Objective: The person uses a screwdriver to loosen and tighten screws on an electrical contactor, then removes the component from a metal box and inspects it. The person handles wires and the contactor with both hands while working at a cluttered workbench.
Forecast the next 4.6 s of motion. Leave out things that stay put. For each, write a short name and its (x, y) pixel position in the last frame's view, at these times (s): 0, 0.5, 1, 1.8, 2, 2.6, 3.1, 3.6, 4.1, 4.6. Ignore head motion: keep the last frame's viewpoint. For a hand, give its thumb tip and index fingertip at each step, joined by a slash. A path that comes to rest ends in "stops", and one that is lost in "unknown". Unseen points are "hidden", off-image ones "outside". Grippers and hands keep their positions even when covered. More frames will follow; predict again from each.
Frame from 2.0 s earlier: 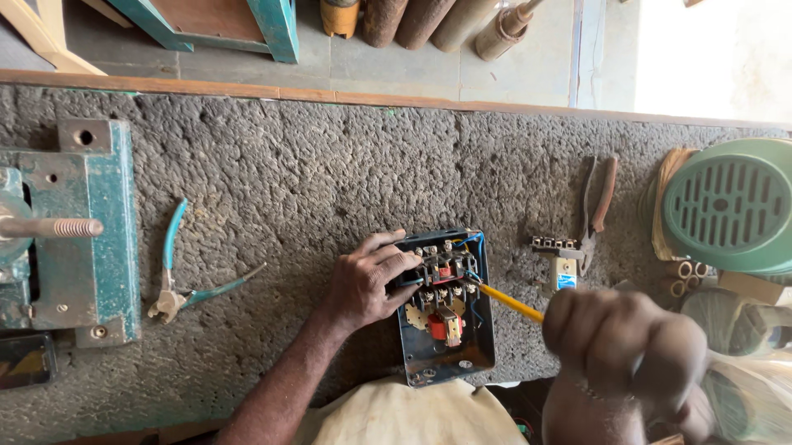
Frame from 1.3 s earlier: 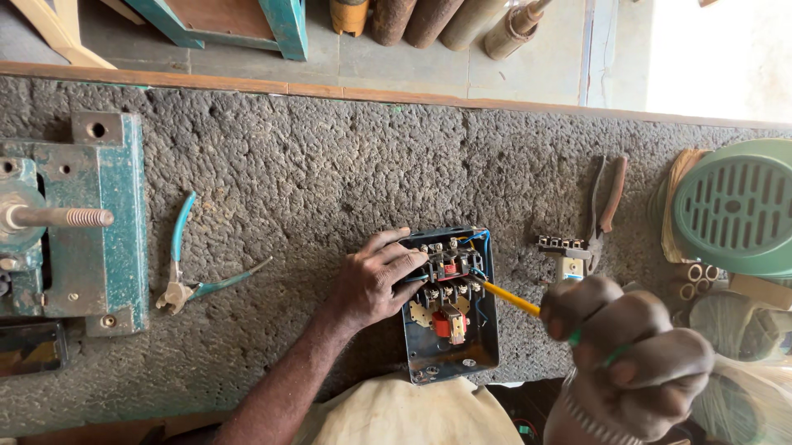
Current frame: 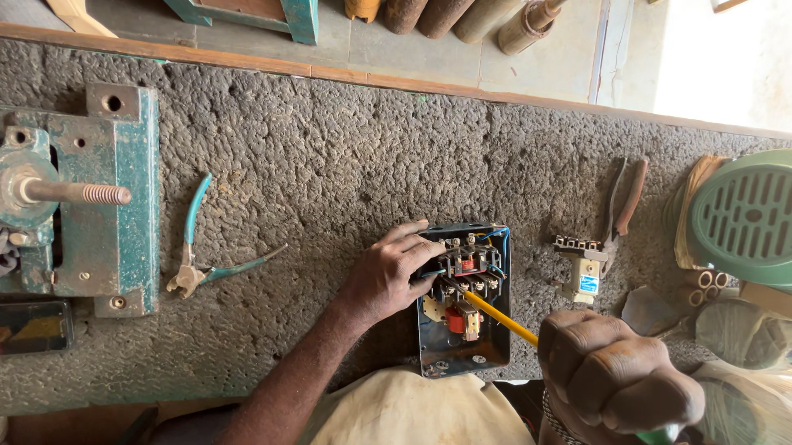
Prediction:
screwdriver with yellow shaft and green handle: (530, 337) (528, 337) (506, 346) (501, 334) (495, 324) (493, 329) (522, 348) (605, 306) outside outside
black contactor block with blue and yellow wires: (462, 261) (462, 261) (462, 261) (462, 261) (462, 261) (462, 261) (456, 261) (463, 258) (483, 288) (507, 384)
left hand: (434, 279)/(441, 248) (435, 277)/(441, 246) (433, 277)/(442, 250) (417, 270)/(436, 243) (428, 272)/(435, 243) (430, 275)/(439, 241) (427, 263)/(432, 243) (434, 252)/(435, 227) (426, 267)/(423, 234) (464, 343)/(452, 306)
right hand: (638, 435)/(616, 412) (633, 440)/(611, 415) (569, 426)/(559, 416) (598, 423)/(584, 415) (593, 422)/(574, 410) (616, 434)/(565, 417) (662, 442)/(611, 397) (578, 278)/(600, 270) (525, 288)/(528, 277) (517, 373)/(542, 287)

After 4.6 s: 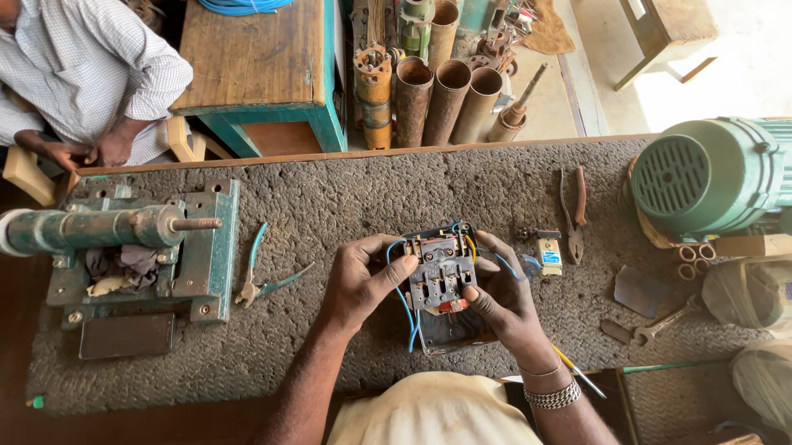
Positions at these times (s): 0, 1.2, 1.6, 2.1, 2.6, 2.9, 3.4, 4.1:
black contactor block with blue and yellow wires: (438, 274) (469, 311) (459, 325) (459, 323) (465, 322) (462, 318) stops
left hand: (411, 261)/(413, 256) (442, 330)/(454, 301) (428, 337)/(443, 329) (431, 335)/(444, 333) (431, 342)/(444, 334) (430, 327)/(445, 326) (424, 324)/(439, 321) (424, 322)/(435, 316)
right hand: (468, 292)/(476, 234) (479, 327)/(503, 267) (483, 334)/(494, 327) (499, 325)/(504, 302) (506, 318)/(502, 296) (491, 320)/(495, 315) (493, 313)/(501, 291) (516, 299)/(520, 280)

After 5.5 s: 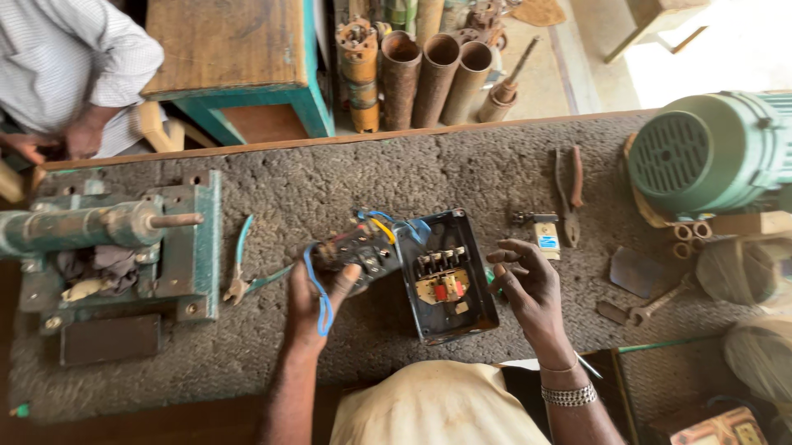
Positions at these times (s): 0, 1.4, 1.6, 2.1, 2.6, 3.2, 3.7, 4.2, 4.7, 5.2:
black contactor block with blue and yellow wires: (358, 256) (411, 285) (410, 284) (399, 294) (399, 304) (397, 299) (403, 297) (419, 292) (427, 285) (417, 278)
left hand: (356, 269)/(347, 244) (396, 306)/(388, 280) (393, 308)/(386, 279) (389, 314)/(379, 293) (384, 342)/(378, 312) (380, 324)/(374, 300) (388, 315)/(381, 297) (407, 313)/(398, 292) (420, 309)/(414, 298) (417, 309)/(405, 291)
right hand: (497, 269)/(499, 246) (477, 297)/(473, 284) (477, 294)/(472, 282) (461, 301)/(463, 284) (466, 286)/(461, 272) (486, 341)/(469, 282) (513, 323)/(475, 241) (444, 330)/(457, 304) (472, 298)/(474, 314) (455, 306)/(471, 281)

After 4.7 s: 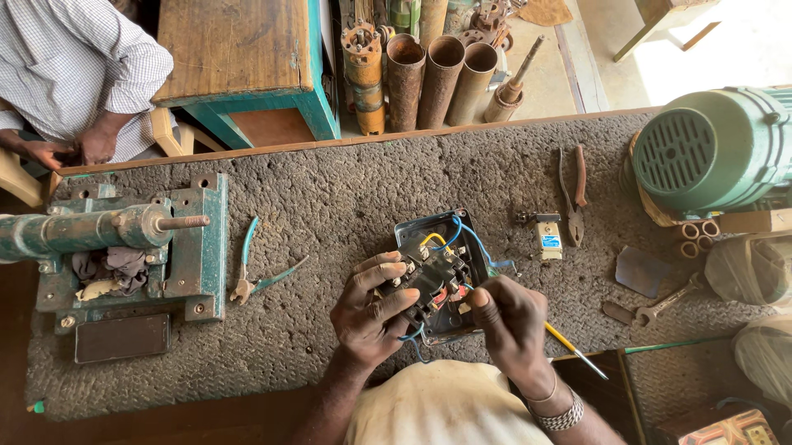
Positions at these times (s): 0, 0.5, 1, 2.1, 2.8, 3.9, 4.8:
left hand: (422, 304)/(415, 292) (419, 304)/(407, 286) (425, 299)/(411, 283) (434, 300)/(417, 280) (438, 312)/(426, 291) (446, 323)/(426, 298) (438, 309)/(430, 297)
right hand: (475, 293)/(478, 310) (457, 301)/(474, 277) (472, 282)/(475, 302) (443, 297)/(452, 277) (446, 299)/(448, 291) (463, 303)/(479, 257) (432, 350)/(454, 284)

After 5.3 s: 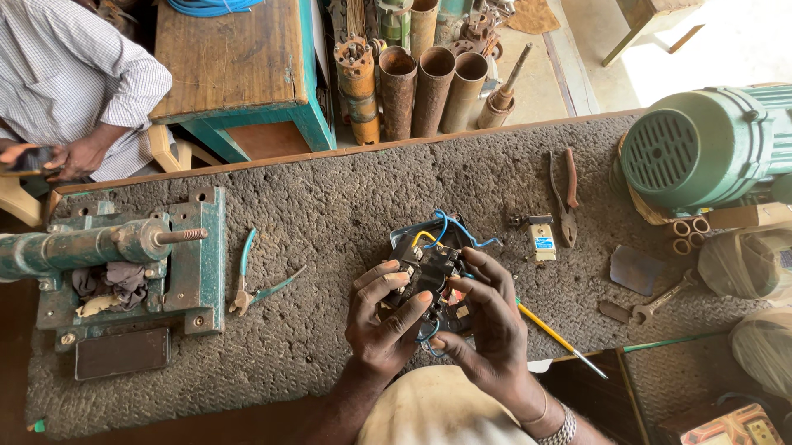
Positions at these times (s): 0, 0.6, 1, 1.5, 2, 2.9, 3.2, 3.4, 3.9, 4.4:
black contactor block with blue and yellow wires: (426, 278) (424, 279) (423, 278) (424, 280) (434, 290) (423, 304) (421, 303) (420, 303) (439, 281) (439, 281)
left hand: (434, 307)/(428, 295) (433, 307)/(423, 293) (434, 309)/(422, 290) (432, 320)/(422, 293) (438, 314)/(418, 293) (420, 330)/(399, 312) (415, 329)/(396, 309) (414, 322)/(396, 304) (448, 314)/(444, 307) (447, 312)/(445, 303)
right hand: (436, 343)/(452, 277) (434, 335)/(445, 290) (432, 333)/(444, 282) (428, 333)/(439, 291) (463, 325)/(481, 281) (451, 355)/(484, 314) (449, 361)/(482, 325) (447, 359)/(480, 324) (461, 304)/(489, 264) (470, 293)/(488, 261)

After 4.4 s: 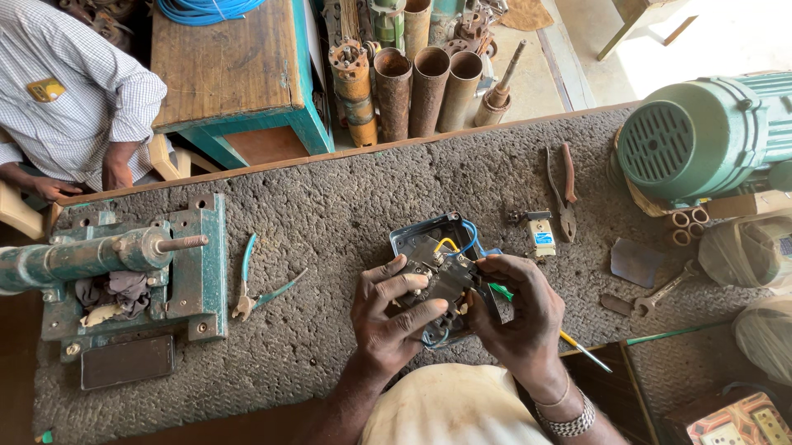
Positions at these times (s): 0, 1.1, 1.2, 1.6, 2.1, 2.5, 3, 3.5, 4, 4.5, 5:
black contactor block with blue and yellow wires: (437, 281) (432, 282) (429, 282) (436, 290) (440, 282) (451, 288) (444, 288) (438, 281) (436, 286) (434, 287) (279, 243)
left hand: (447, 312)/(444, 303) (443, 312)/(437, 300) (438, 310)/(435, 301) (441, 318)/(435, 305) (439, 311)/(428, 296) (448, 320)/(444, 306) (447, 317)/(444, 304) (448, 314)/(450, 307) (454, 327)/(452, 313) (449, 319)/(447, 306) (295, 246)/(272, 249)
right hand: (469, 292)/(486, 259) (457, 330)/(460, 284) (452, 340)/(457, 284) (447, 364)/(455, 305) (453, 355)/(461, 299) (459, 310)/(489, 261) (470, 299)/(491, 269) (452, 359)/(471, 284) (433, 362)/(472, 281) (425, 340)/(460, 301) (493, 314)/(521, 269)

